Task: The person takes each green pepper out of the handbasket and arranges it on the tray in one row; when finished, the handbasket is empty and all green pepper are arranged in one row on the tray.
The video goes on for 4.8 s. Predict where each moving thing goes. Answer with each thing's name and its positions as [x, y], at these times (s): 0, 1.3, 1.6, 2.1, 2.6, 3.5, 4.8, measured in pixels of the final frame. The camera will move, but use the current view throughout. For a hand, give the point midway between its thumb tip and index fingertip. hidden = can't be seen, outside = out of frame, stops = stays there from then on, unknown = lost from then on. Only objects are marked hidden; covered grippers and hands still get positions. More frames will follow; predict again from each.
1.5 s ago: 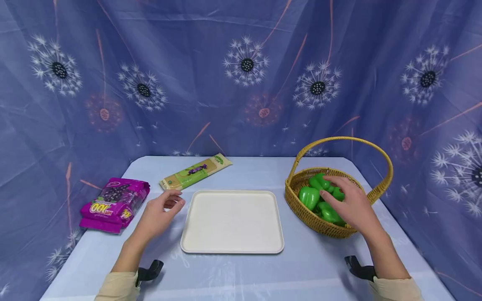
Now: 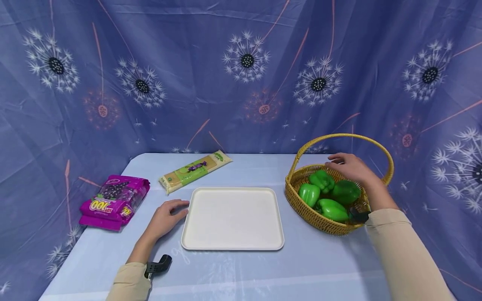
green bell pepper: [322, 181] [319, 176] [320, 179] [320, 180] [318, 180] [320, 179] [320, 171]
right hand: [329, 161] [322, 168] [323, 169] [324, 173] [322, 173] [318, 174] [319, 163]

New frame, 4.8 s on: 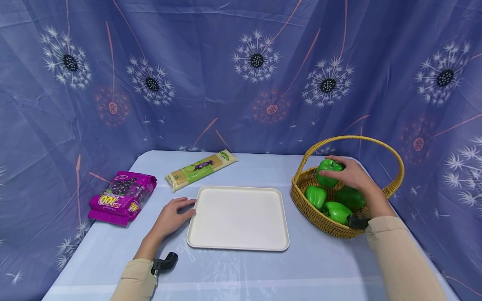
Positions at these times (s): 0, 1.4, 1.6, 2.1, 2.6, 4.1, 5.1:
green bell pepper: [328, 173] [316, 179] [311, 181] [294, 183] [273, 181] [221, 182] [206, 184]
right hand: [326, 165] [311, 173] [308, 175] [290, 180] [268, 177] [214, 179] [208, 182]

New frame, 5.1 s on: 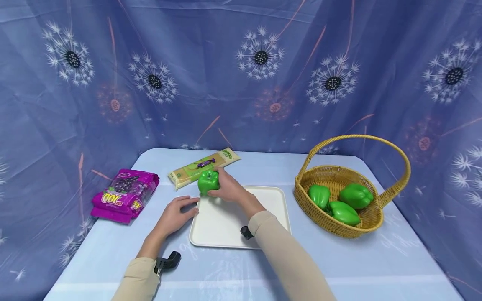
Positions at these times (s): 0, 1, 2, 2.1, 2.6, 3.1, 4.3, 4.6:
right hand: [210, 180] [209, 179] [235, 171] [240, 170] [265, 174] [292, 176] [317, 179] [317, 186]

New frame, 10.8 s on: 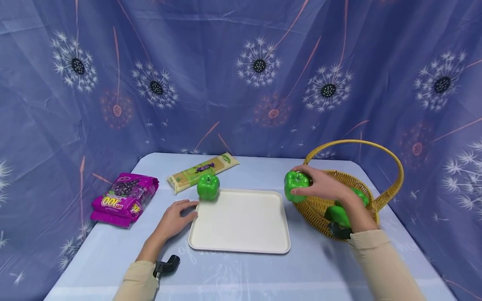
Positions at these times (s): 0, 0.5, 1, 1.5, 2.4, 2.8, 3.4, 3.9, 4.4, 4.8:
green bell pepper: [297, 186] [283, 187] [268, 187] [258, 186] [240, 186] [234, 186] [229, 186] stops
right hand: [293, 184] [279, 184] [264, 185] [254, 184] [235, 183] [229, 184] [224, 183] [226, 180] [233, 174] [242, 171]

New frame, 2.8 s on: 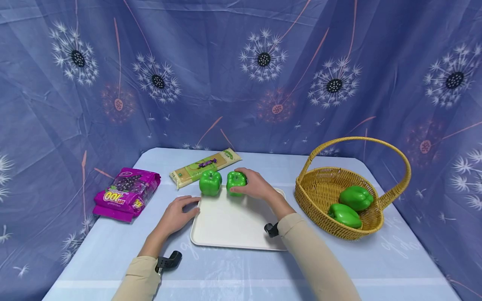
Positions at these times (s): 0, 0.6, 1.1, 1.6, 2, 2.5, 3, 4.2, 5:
right hand: [232, 181] [227, 180] [228, 176] [236, 171] [245, 168] [263, 172] [286, 177] [334, 178] [343, 192]

